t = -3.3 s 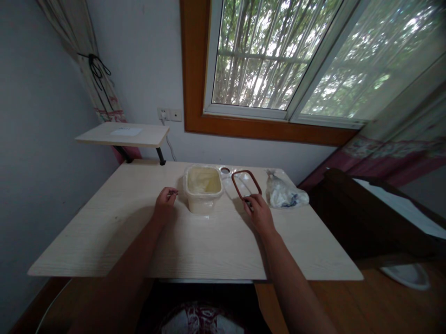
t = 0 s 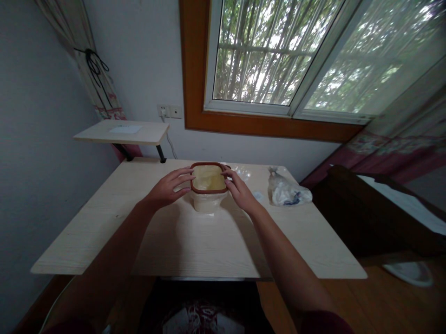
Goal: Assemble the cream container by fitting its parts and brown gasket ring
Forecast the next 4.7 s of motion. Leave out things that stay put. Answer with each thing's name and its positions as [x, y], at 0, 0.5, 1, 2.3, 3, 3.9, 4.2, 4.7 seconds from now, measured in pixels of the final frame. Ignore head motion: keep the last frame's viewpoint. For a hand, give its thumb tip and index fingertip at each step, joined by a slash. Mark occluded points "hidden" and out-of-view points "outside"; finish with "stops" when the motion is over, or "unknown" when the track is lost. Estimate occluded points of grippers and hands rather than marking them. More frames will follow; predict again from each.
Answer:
left hand: [190, 190]/[196, 179] [194, 193]/[196, 179] [191, 195]/[196, 182] [193, 199]/[197, 192] [193, 199]/[197, 189] [193, 200]/[197, 188] [194, 198]/[198, 187] [198, 198]/[199, 188]

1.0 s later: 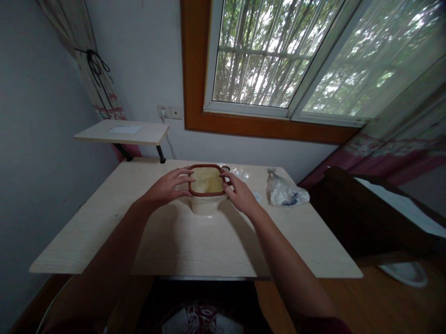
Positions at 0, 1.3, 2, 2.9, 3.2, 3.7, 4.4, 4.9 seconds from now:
left hand: [191, 194]/[196, 182] [193, 199]/[197, 192] [192, 198]/[197, 189] [193, 199]/[197, 188] [194, 197]/[198, 187] [197, 198]/[199, 188] [208, 200]/[204, 188] [184, 174]/[188, 175]
right hand: [224, 185]/[219, 176] [226, 182]/[219, 174] [226, 184]/[220, 175] [224, 186]/[218, 177] [224, 184]/[218, 175] [226, 183]/[219, 174] [223, 179]/[219, 172] [216, 192]/[219, 171]

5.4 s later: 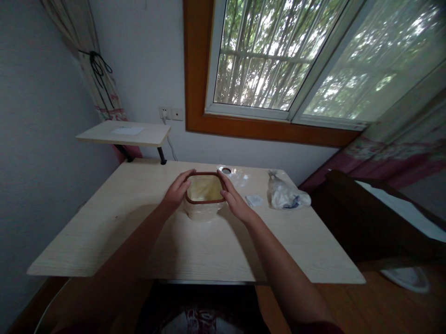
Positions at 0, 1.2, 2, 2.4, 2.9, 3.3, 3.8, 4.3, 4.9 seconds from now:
left hand: [190, 181]/[196, 171] [193, 191]/[189, 200] [195, 188]/[199, 188] [190, 199]/[187, 174] [192, 209]/[183, 174] [190, 209]/[184, 177] [189, 207]/[186, 180] [190, 208]/[186, 178] [197, 211]/[189, 177]

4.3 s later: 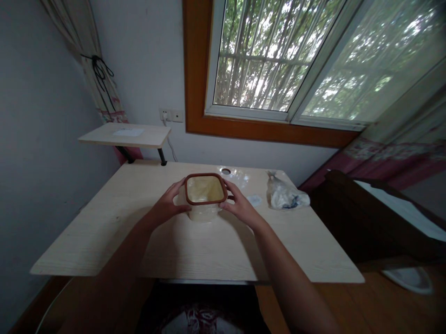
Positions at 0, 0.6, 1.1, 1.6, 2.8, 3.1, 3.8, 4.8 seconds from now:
cream container with clear liner: [206, 196] [206, 192] [206, 192] [208, 192] [210, 191] [210, 191] [239, 184] [262, 175]
brown gasket ring: [206, 188] [207, 190] [207, 191] [209, 190] [212, 183] [211, 183] [242, 172] [271, 164]
right hand: [219, 205]/[223, 179] [214, 209]/[227, 178] [214, 209]/[227, 178] [216, 209]/[228, 177] [223, 198]/[230, 176] [229, 196]/[226, 186] [247, 187]/[244, 183] [264, 175]/[266, 172]

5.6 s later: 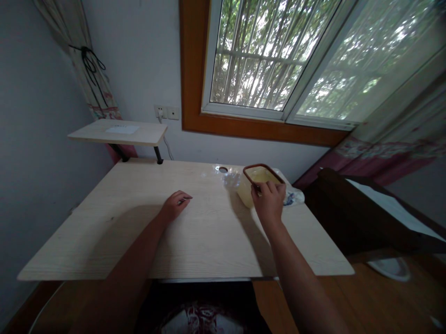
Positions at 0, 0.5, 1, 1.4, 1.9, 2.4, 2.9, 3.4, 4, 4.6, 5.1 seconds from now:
left hand: [189, 200]/[192, 200] [189, 200]/[192, 200] [189, 200]/[192, 200] [189, 200]/[192, 200] [188, 200]/[191, 200] [188, 199]/[191, 199] [187, 199]/[190, 199] [186, 199]/[189, 198] [185, 198]/[188, 197] [192, 195]/[191, 173] [192, 195]/[189, 175]
right hand: [254, 186]/[254, 185] [259, 183]/[259, 183] [259, 181]/[259, 180] [255, 180]/[259, 175] [228, 201]/[226, 198] [226, 203]/[223, 203] [227, 203]/[224, 203] [225, 205]/[222, 204] [225, 206]/[221, 205] [216, 193]/[220, 173] [212, 196]/[219, 176]

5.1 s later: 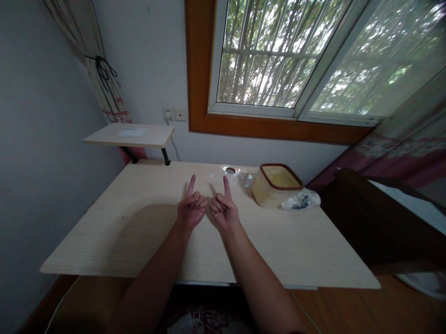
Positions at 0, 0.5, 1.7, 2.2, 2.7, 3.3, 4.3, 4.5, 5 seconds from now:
cream container with clear liner: [276, 186] [276, 186] [276, 186] [274, 186] [271, 186] [229, 184] [213, 186] stops
brown gasket ring: [281, 176] [281, 176] [281, 176] [279, 176] [276, 175] [232, 175] [214, 177] [214, 174] [246, 171]
left hand: [198, 196]/[196, 176] [199, 198]/[196, 177] [200, 195]/[199, 191] [200, 195]/[199, 192] [200, 195]/[199, 192] [200, 190]/[201, 191] [201, 191]/[198, 197] stops

